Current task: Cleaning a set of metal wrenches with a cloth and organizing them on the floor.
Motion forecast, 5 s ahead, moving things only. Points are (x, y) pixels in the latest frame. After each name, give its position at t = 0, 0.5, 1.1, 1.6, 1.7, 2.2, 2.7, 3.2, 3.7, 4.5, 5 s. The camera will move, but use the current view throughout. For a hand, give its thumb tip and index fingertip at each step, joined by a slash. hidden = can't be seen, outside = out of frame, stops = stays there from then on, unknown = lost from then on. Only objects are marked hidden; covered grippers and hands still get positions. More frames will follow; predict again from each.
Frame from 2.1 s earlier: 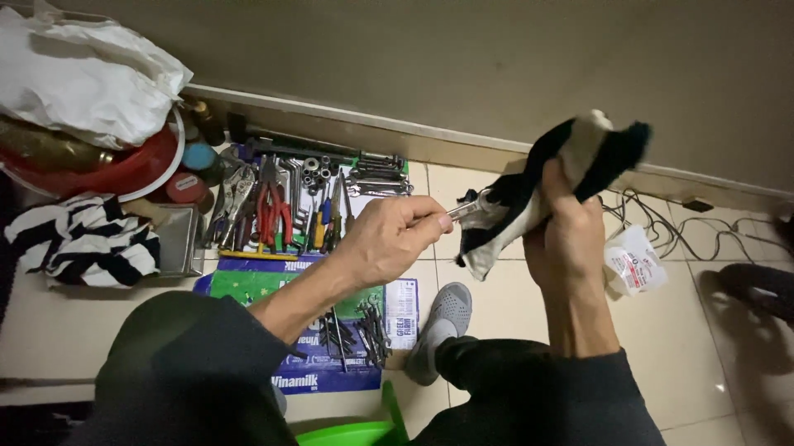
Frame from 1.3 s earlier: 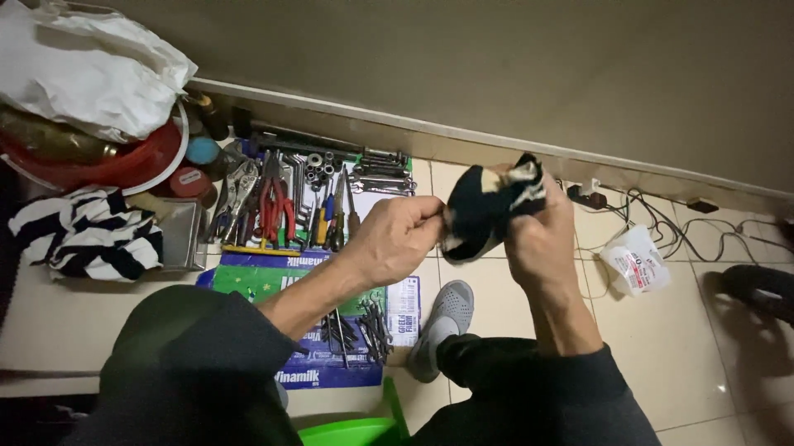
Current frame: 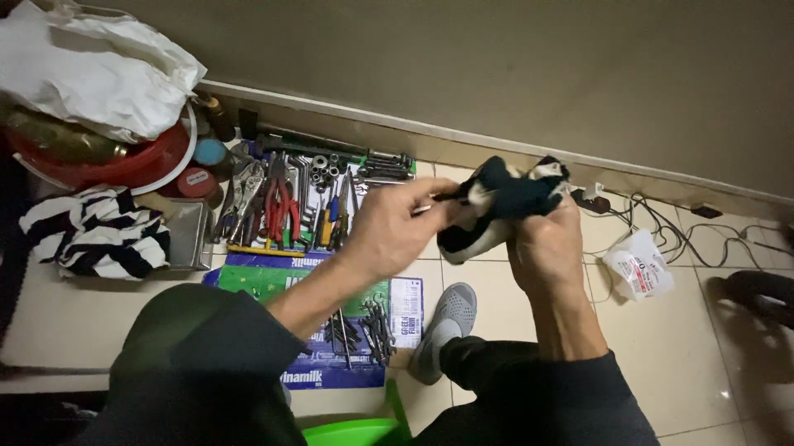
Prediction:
black and white striped cloth: (502, 202) (494, 221) (454, 219) (487, 204) (501, 194) (487, 206) (515, 207) (534, 196) (497, 202) (510, 190) (512, 193)
dark metal open-end wrench: (444, 202) (432, 169) (446, 188) (447, 220) (447, 218) (435, 242) (442, 222) (459, 210) hidden hidden hidden
left hand: (458, 215)/(461, 192) (441, 168)/(458, 176) (432, 187)/(453, 182) (446, 206)/(461, 204) (455, 203)/(467, 200) (452, 214)/(468, 223) (447, 202)/(469, 190) (465, 211)/(475, 207) (460, 220)/(468, 218) (460, 214)/(468, 213) (467, 219)/(475, 223)
right hand: (497, 201)/(497, 173) (479, 201)/(482, 189) (452, 228)/(449, 204) (466, 188)/(473, 177) (478, 169)/(490, 157) (502, 202)/(490, 177) (505, 194)/(509, 160) (527, 189)/(527, 159) (505, 220)/(497, 186) (511, 175)/(489, 172) (496, 199)/(491, 175)

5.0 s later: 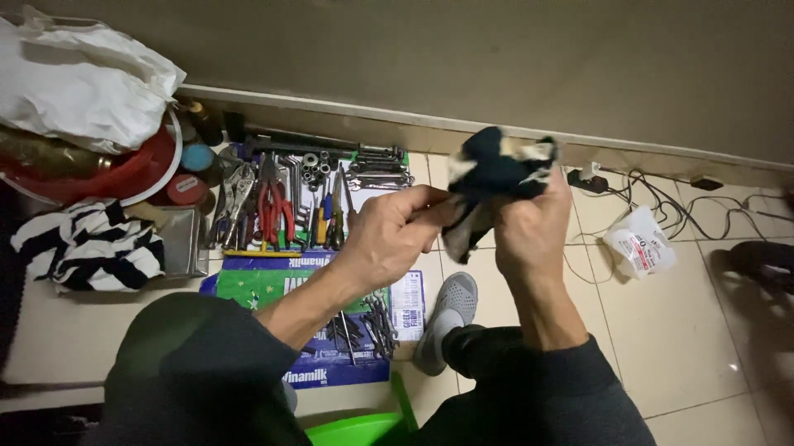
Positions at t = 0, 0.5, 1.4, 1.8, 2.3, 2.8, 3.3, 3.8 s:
black and white striped cloth: (496, 180) (438, 220) (497, 205) (485, 232) (513, 186) (472, 177) (443, 199) (482, 177)
dark metal open-end wrench: hidden hidden (443, 198) (438, 209) (413, 171) (435, 180) (454, 201) (472, 221)
left hand: (451, 210)/(461, 214) (430, 234)/(432, 233) (429, 206)/(442, 212) (456, 242)/(474, 186) (427, 170)/(431, 202) (430, 198)/(437, 198) (418, 221)/(420, 218) (453, 223)/(465, 245)
right hand: (481, 187)/(473, 163) (447, 202)/(445, 174) (525, 147)/(508, 144) (488, 173)/(477, 182) (585, 140)/(506, 124) (447, 185)/(434, 184) (497, 171)/(456, 151) (514, 150)/(507, 159)

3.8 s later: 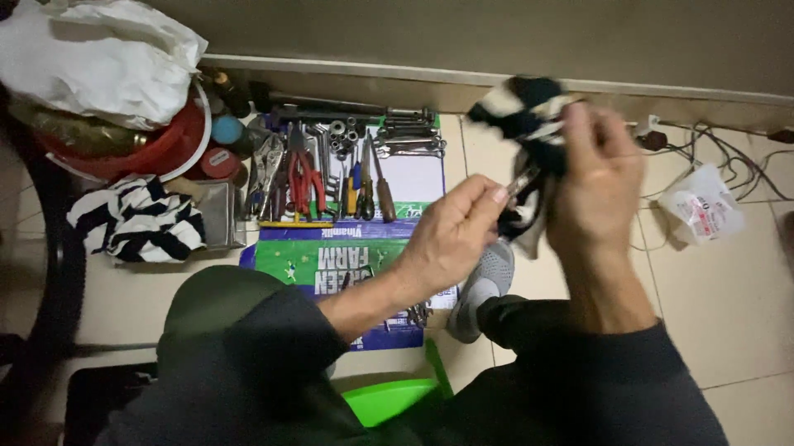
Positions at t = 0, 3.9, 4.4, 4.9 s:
black and white striped cloth: (527, 136) (561, 279) (566, 281) (574, 288)
left hand: (493, 191)/(506, 215) (391, 312)/(376, 321) (423, 301)/(405, 314) (422, 295)/(385, 295)
right hand: (568, 102)/(557, 114) (562, 284)/(561, 237) (583, 302)/(569, 241) (573, 298)/(575, 250)

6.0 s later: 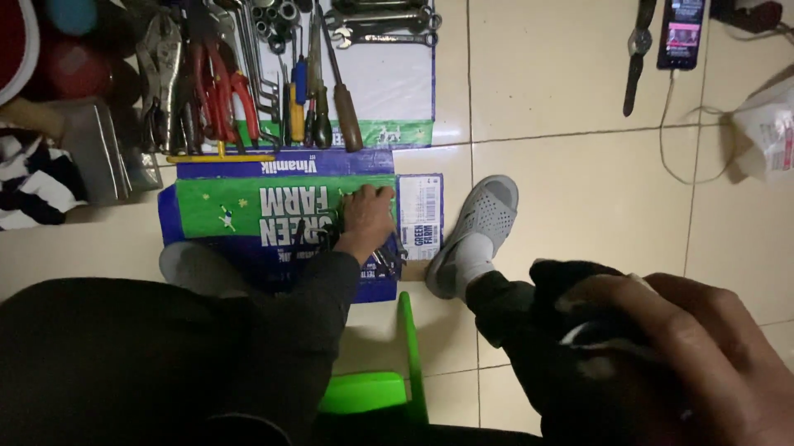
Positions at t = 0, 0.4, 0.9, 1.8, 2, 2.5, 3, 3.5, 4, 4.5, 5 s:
black and white striped cloth: (595, 322) (586, 317) (601, 299) outside outside hidden hidden hidden hidden (546, 359) (728, 351)
silver open-end wrench: hidden hidden hidden (405, 188) (432, 148) (296, 40) (403, 198) (477, 308) (498, 374) (407, 279) (385, 250)
left hand: (391, 216)/(391, 196) (387, 218)/(393, 197) (391, 211)/(386, 202) (399, 201)/(391, 213) (419, 185)/(433, 174) (273, 317)/(321, 285) (359, 361)/(412, 342) (351, 374)/(403, 337) outside/(480, 375) (368, 355)/(406, 243) (324, 317)/(401, 318)
right hand: (601, 351)/(586, 292) (608, 344)/(630, 289) (631, 334)/(642, 280) outside outside unknown

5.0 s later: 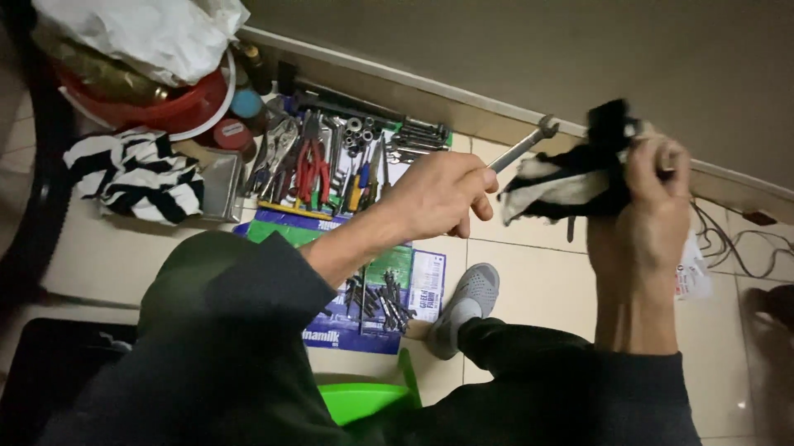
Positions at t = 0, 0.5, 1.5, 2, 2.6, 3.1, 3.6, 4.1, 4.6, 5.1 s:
black and white striped cloth: (583, 173) (594, 153) (500, 222) (546, 204) (548, 224) (588, 214) (549, 243) (546, 217) (544, 222) (557, 224)
silver open-end wrench: (506, 160) (520, 168) (490, 159) (506, 168) (517, 188) (525, 190) (510, 202) (510, 195) (520, 189) (521, 189)
left hand: (486, 177)/(495, 201) (499, 185)/(508, 204) (506, 149)/(503, 151) (482, 141)/(474, 146) (499, 204)/(505, 196) (493, 197)/(506, 195) (481, 201)/(493, 204) (491, 203)/(497, 203) (496, 195)/(498, 197) (493, 196)/(501, 195)
right hand: (641, 137)/(642, 141) (641, 116)/(656, 124) (489, 206)/(492, 192) (545, 164)/(555, 156) (565, 174)/(568, 171) (635, 177)/(612, 145) (549, 204)/(547, 199) (533, 186)/(558, 170) (579, 178)/(572, 179) (595, 152)/(584, 153)

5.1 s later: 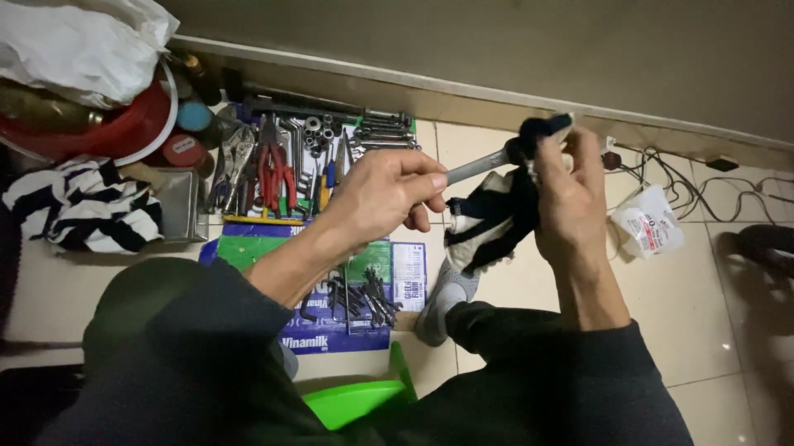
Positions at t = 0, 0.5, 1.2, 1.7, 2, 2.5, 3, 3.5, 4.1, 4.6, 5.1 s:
black and white striped cloth: (509, 201) (506, 220) (503, 233) (484, 240) (511, 208) (479, 173) (493, 220) (508, 225) (488, 240) (514, 204) (528, 223)
silver open-end wrench: (469, 170) (464, 181) (452, 171) (430, 144) (430, 146) (454, 167) (462, 184) (484, 201) (470, 213) (472, 194) (466, 198)
left hand: (441, 181)/(451, 178) (430, 184)/(443, 183) (427, 155)/(428, 154) (446, 144)/(449, 168) (444, 149)/(456, 166) (438, 174)/(463, 164) (450, 185)/(463, 193) (476, 212)/(486, 218) (444, 237)/(457, 213) (462, 204)/(476, 216) (466, 201)/(473, 198)
right hand: (533, 123)/(526, 124) (504, 164)/(500, 174) (491, 189)/(495, 196) (472, 194)/(470, 208) (538, 141)/(532, 130) (487, 141)/(490, 133) (486, 161)/(480, 167) (508, 156)/(524, 191) (482, 180)/(482, 201) (543, 143)/(525, 149) (561, 131)/(545, 164)

